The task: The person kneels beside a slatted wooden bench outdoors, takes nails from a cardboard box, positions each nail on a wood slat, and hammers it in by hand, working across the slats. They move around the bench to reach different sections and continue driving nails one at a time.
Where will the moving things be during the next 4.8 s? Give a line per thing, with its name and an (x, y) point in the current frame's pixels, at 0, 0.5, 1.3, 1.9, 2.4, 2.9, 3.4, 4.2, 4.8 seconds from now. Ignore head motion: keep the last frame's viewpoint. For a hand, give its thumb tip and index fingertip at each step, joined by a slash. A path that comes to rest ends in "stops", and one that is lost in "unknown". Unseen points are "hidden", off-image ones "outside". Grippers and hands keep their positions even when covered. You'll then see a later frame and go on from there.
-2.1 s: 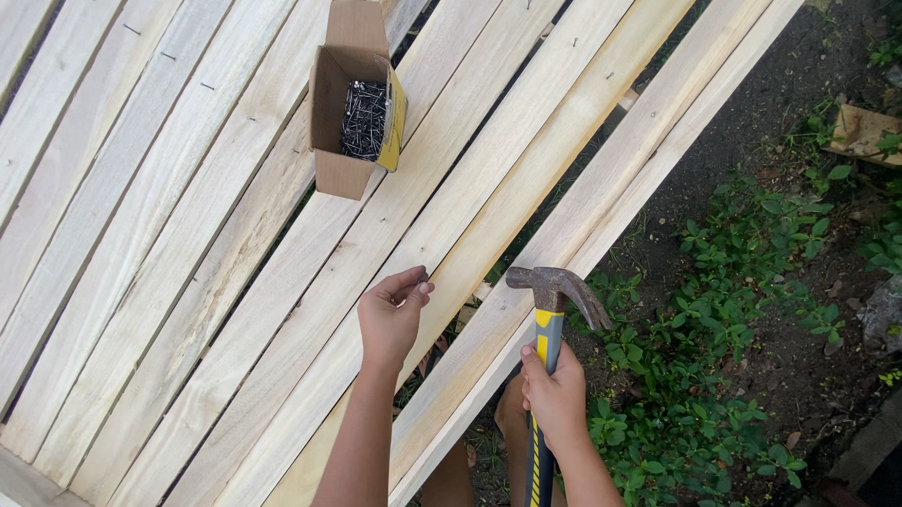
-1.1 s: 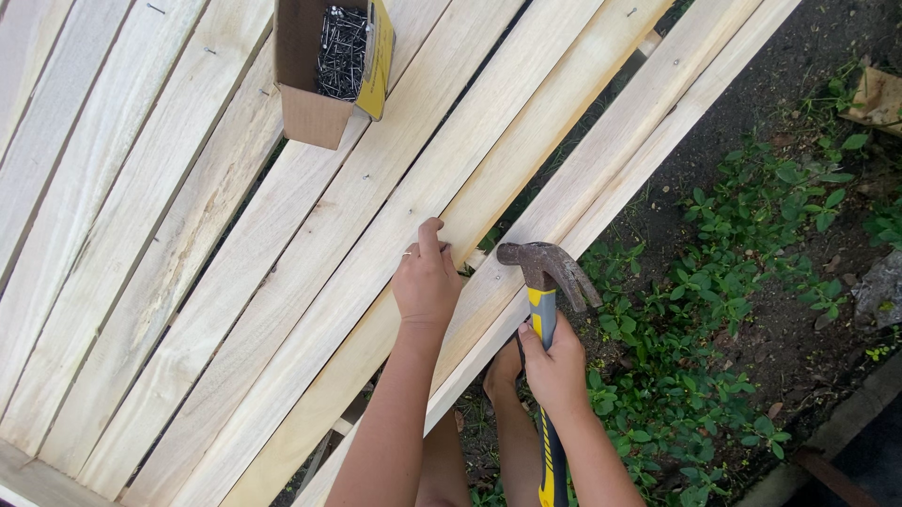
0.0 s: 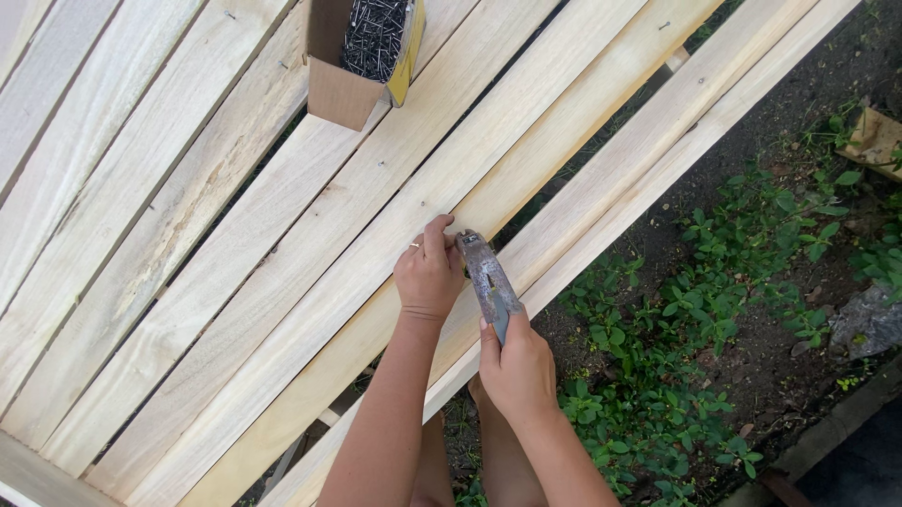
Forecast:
claw hammer with yellow and black handle: (503, 324) (510, 306) (567, 289) (548, 266) (474, 248) (493, 245) (463, 311) (442, 367) (434, 376)
open cardboard box of nails: (364, 42) (364, 42) (364, 42) (334, 48) (231, 283) stops
small steel nail: hidden hidden hidden hidden hidden hidden (217, 443) (301, 400) (303, 406)
left hand: (450, 245)/(449, 218) (448, 275)/(450, 267) (447, 276)/(446, 258) (392, 98)/(429, 102) (301, 293)/(334, 318) (332, 219)/(333, 216) (280, 375)/(283, 375) (340, 356)/(342, 361) (345, 360)/(343, 365)
right hand: (485, 321)/(496, 312) (491, 309)/(507, 298) (542, 281)/(552, 288) (525, 273)/(531, 282) (452, 266)/(467, 273) (477, 266)/(490, 270) (446, 329)/(459, 327) (424, 376)/(445, 369) (414, 383)/(424, 364)

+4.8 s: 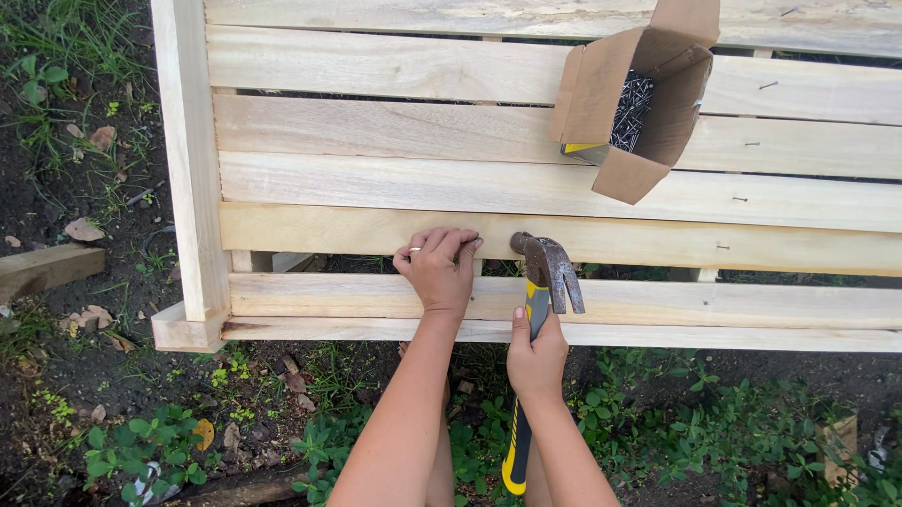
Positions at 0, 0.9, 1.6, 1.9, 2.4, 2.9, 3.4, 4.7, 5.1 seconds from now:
claw hammer with yellow and black handle: (537, 317) (519, 311) (548, 328) (552, 329) (654, 297) (682, 269) (681, 273) (531, 292) (533, 289)
left hand: (476, 237)/(471, 239) (458, 258)/(453, 227) (430, 237)/(439, 216) (419, 244)/(429, 212) (608, 157)/(620, 135) (594, 122)/(592, 126) (540, 130)/(543, 116) (474, 190)/(468, 194) (480, 200)/(473, 197)
right hand: (521, 307)/(529, 301) (500, 302)/(513, 303) (533, 317)/(534, 326) (535, 323)/(535, 331) (635, 285)/(623, 301) (666, 261)/(652, 284) (661, 266)/(648, 283) (514, 284)/(515, 297) (515, 281)/(518, 293)

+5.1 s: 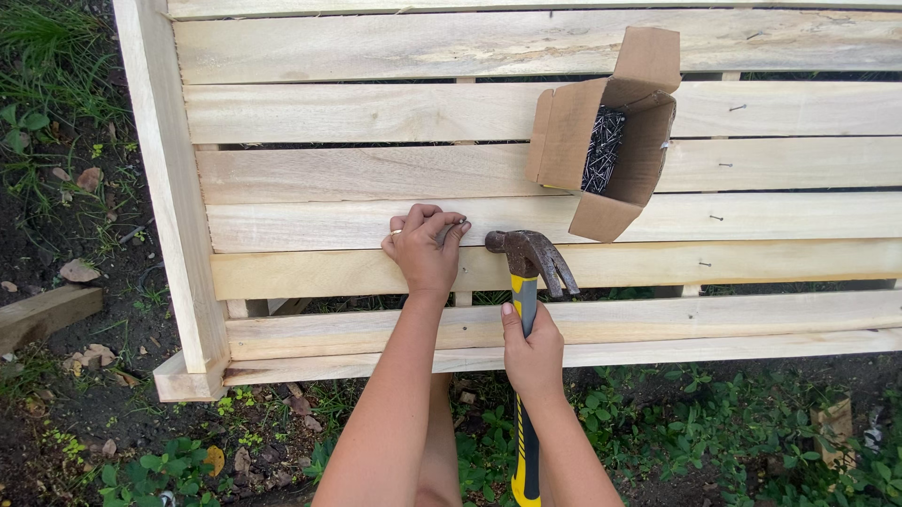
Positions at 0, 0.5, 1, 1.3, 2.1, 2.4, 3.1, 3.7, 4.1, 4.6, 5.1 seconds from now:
claw hammer with yellow and black handle: (524, 310) (506, 296) (520, 293) (520, 281) (661, 273) (647, 262) (624, 250) (535, 259) (534, 271) (538, 261) (540, 261)
small steel nail: hidden hidden hidden hidden hidden hidden (558, 247) (482, 262) (436, 178) (459, 191) (458, 188)
left hand: (468, 224)/(461, 222) (468, 227)/(465, 226) (441, 245)/(439, 215) (434, 238)/(435, 208) (584, 164)/(585, 165) (587, 174)/(588, 172) (557, 242)/(546, 217) (481, 263)/(479, 254) (438, 174)/(432, 177) (457, 189)/(455, 190) (456, 186)/(456, 188)
right hand: (506, 304)/(510, 314) (489, 288)/(505, 291) (499, 288)/(511, 282) (499, 273)/(511, 283) (640, 260)/(630, 282) (624, 254)/(614, 276) (577, 243)/(590, 246) (489, 262)/(507, 256) (513, 273)/(517, 279) (518, 258)/(529, 269) (519, 259)/(531, 273)

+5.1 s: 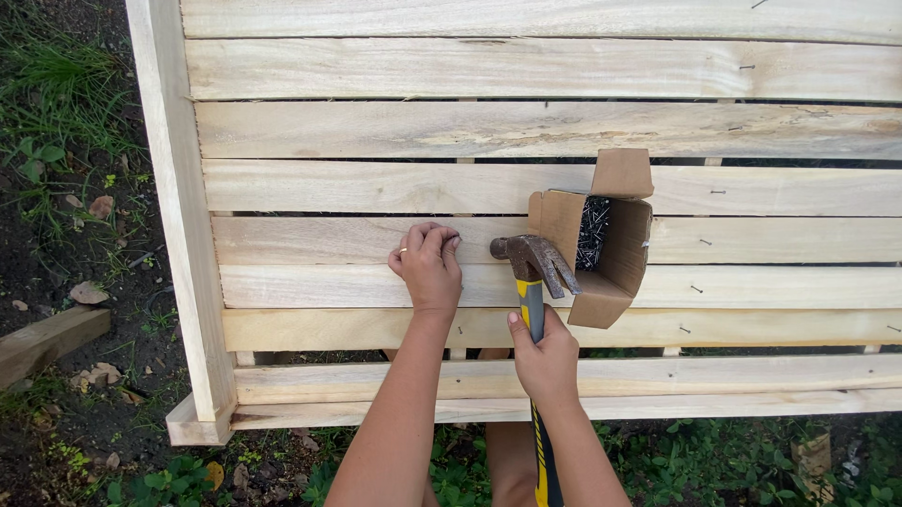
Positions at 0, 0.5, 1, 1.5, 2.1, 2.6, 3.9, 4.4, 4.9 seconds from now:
claw hammer with yellow and black handle: (531, 315) (528, 313) (511, 315) (507, 303) (501, 298) (656, 329) (533, 300) (525, 290) (525, 292)
small steel nail: hidden hidden hidden hidden hidden hidden (491, 301) (457, 193) (463, 195)
left hand: (455, 237)/(455, 239) (464, 244)/(462, 243) (468, 242)/(469, 243) (445, 272)/(449, 240) (434, 279)/(447, 236) (580, 241)/(582, 237) (487, 301)/(465, 265) (457, 196)/(442, 174) (461, 194)/(464, 168)
right hand: (512, 313)/(523, 325) (509, 310)/(519, 313) (492, 310)/(505, 306) (487, 306)/(499, 310) (481, 294)/(493, 298) (632, 315)/(627, 331) (495, 301)/(505, 299) (497, 290)/(505, 298) (497, 294)/(505, 301)

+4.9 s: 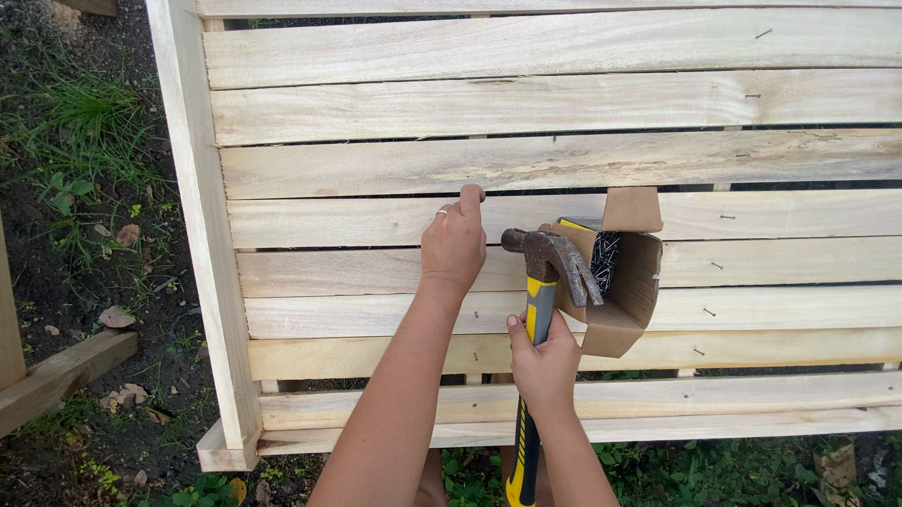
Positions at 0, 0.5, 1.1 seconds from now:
claw hammer with yellow and black handle: (538, 315) (526, 302) (515, 291)
left hand: (472, 219)/(475, 195) (477, 224)/(463, 194) (451, 244)/(456, 220)
right hand: (511, 318)/(519, 325) (507, 299)/(522, 291) (495, 286)/(513, 275)

